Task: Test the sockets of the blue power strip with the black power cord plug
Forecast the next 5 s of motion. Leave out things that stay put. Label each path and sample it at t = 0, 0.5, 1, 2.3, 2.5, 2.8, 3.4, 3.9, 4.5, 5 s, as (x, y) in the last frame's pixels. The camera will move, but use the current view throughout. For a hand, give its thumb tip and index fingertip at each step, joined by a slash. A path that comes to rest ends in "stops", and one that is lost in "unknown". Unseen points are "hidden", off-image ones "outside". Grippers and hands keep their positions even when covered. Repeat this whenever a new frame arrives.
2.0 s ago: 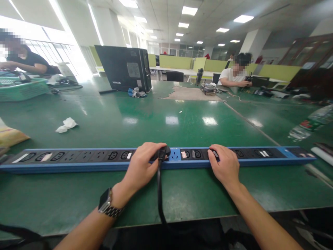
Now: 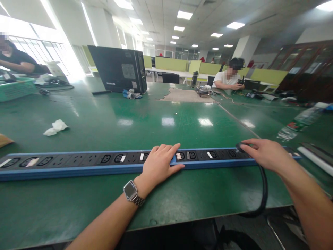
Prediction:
black power cord plug: (241, 147) (245, 150) (225, 143) (138, 152) (165, 153) (169, 156) (205, 150) (205, 150) (243, 151) (243, 150)
left hand: (183, 165)/(180, 145) (185, 165)/(182, 143) (196, 168)/(193, 141) (142, 158)/(144, 146) (163, 156)/(168, 147) (167, 159)/(174, 152) (186, 156)/(184, 138) (183, 160)/(180, 148) stops
right hand: (241, 145)/(241, 145) (242, 150)/(243, 149) (227, 145)/(229, 143) (187, 165)/(193, 149) (186, 165)/(192, 149) (193, 156)/(194, 149) (202, 147)/(201, 146) (206, 147)/(205, 145) (243, 150)/(247, 149) (243, 151)/(246, 150)

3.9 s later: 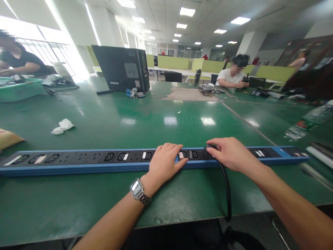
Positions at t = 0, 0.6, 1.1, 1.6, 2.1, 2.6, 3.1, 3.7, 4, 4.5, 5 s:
black power cord plug: (209, 149) (249, 151) (249, 149) (154, 145) (132, 156) (155, 150) (169, 152) (203, 151) (208, 152) (240, 145) (249, 150)
left hand: (186, 159)/(183, 147) (187, 158)/(184, 148) (186, 159)/(183, 146) (157, 150)/(160, 141) (138, 158)/(139, 149) (156, 154)/(155, 144) (173, 157)/(174, 148) (200, 159)/(201, 136) (189, 161)/(186, 148) stops
right hand: (210, 146)/(209, 144) (248, 150)/(252, 149) (249, 151)/(251, 150) (206, 148)/(205, 146) (212, 151)/(212, 150) (213, 151)/(212, 150) (212, 151)/(211, 150) (203, 150)/(203, 150) (206, 149)/(207, 150) (240, 142)/(240, 143) (247, 150)/(248, 149)

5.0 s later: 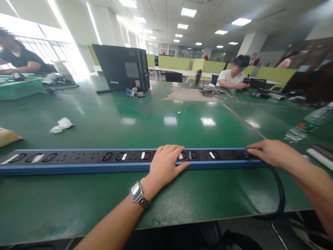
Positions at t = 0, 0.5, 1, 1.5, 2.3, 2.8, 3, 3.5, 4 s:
black power cord plug: (249, 151) (201, 155) (130, 154) (130, 156) (172, 152) (169, 154) (171, 155) (204, 147) (206, 154)
left hand: (189, 163)/(185, 150) (199, 168)/(202, 152) (129, 159)/(133, 149) (130, 158)/(132, 149) (170, 156)/(173, 149) (169, 157)/(173, 150) (169, 159)/(174, 152) (195, 156)/(197, 135) (176, 157)/(174, 151)
right hand: (247, 151)/(247, 150) (207, 160)/(206, 152) (208, 152)/(209, 150) (209, 152)/(208, 150) (209, 152)/(208, 150) (209, 152)/(208, 150) (210, 151)/(209, 150) (202, 147)/(200, 144) (203, 153)/(202, 151)

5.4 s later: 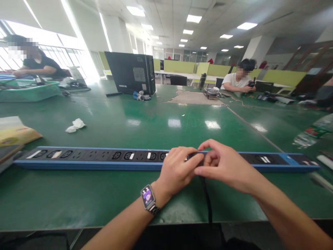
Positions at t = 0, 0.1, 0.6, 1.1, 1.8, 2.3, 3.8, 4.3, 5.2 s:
black power cord plug: (195, 157) (171, 150) (135, 155) (169, 154) (174, 150) (213, 154) (164, 149) (137, 154) (175, 155)
left hand: (192, 163)/(198, 154) (171, 155)/(175, 146) (140, 158)/(139, 149) (170, 156)/(169, 147) (177, 154)/(177, 145) (188, 155)/(188, 143) (161, 156)/(167, 144) (136, 157)/(143, 149) (173, 157)/(179, 150)
right hand: (199, 166)/(201, 154) (200, 159)/(201, 149) (207, 155)/(207, 153) (208, 155)/(207, 153) (210, 148)/(209, 149) (211, 149)/(208, 152) (204, 160)/(201, 147) (210, 155)/(210, 154) (209, 157)/(208, 156)

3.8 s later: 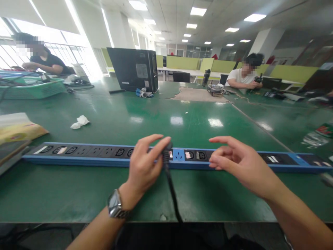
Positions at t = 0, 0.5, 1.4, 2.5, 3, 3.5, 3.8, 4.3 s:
black power cord plug: (167, 147) (140, 153) (178, 153) (235, 144) (259, 154) (171, 150) (137, 152) (140, 151)
left hand: (164, 154)/(170, 142) (138, 156)/(145, 147) (175, 156)/(182, 149) (174, 156)/(172, 148) (173, 156)/(171, 148) (178, 156)/(182, 144) (145, 156)/(140, 146) (143, 156)/(144, 146)
right hand: (208, 160)/(205, 146) (214, 155)/(213, 153) (212, 156)/(211, 155) (233, 146)/(230, 142) (258, 156)/(255, 152) (210, 159)/(208, 146) (221, 153)/(220, 153) (220, 155)/(218, 157)

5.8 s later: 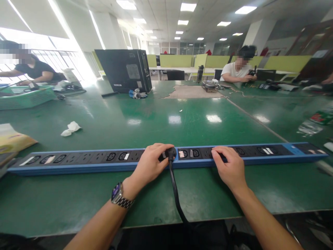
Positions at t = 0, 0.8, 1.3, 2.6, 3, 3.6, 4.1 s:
black power cord plug: (170, 153) (210, 149) (211, 150) (271, 118) (253, 148) (195, 153) (126, 153)
left hand: (170, 157)/(174, 149) (180, 157)/(180, 150) (176, 160)/(177, 153) (176, 159)/(177, 152) (177, 159)/(177, 153) (201, 165)/(204, 145) (137, 154)/(132, 146)
right hand: (214, 152)/(212, 153) (210, 148)/(208, 147) (210, 149)/(211, 152) (268, 122)/(273, 122) (253, 146)/(254, 145) (207, 154)/(204, 144) (210, 150)/(211, 146)

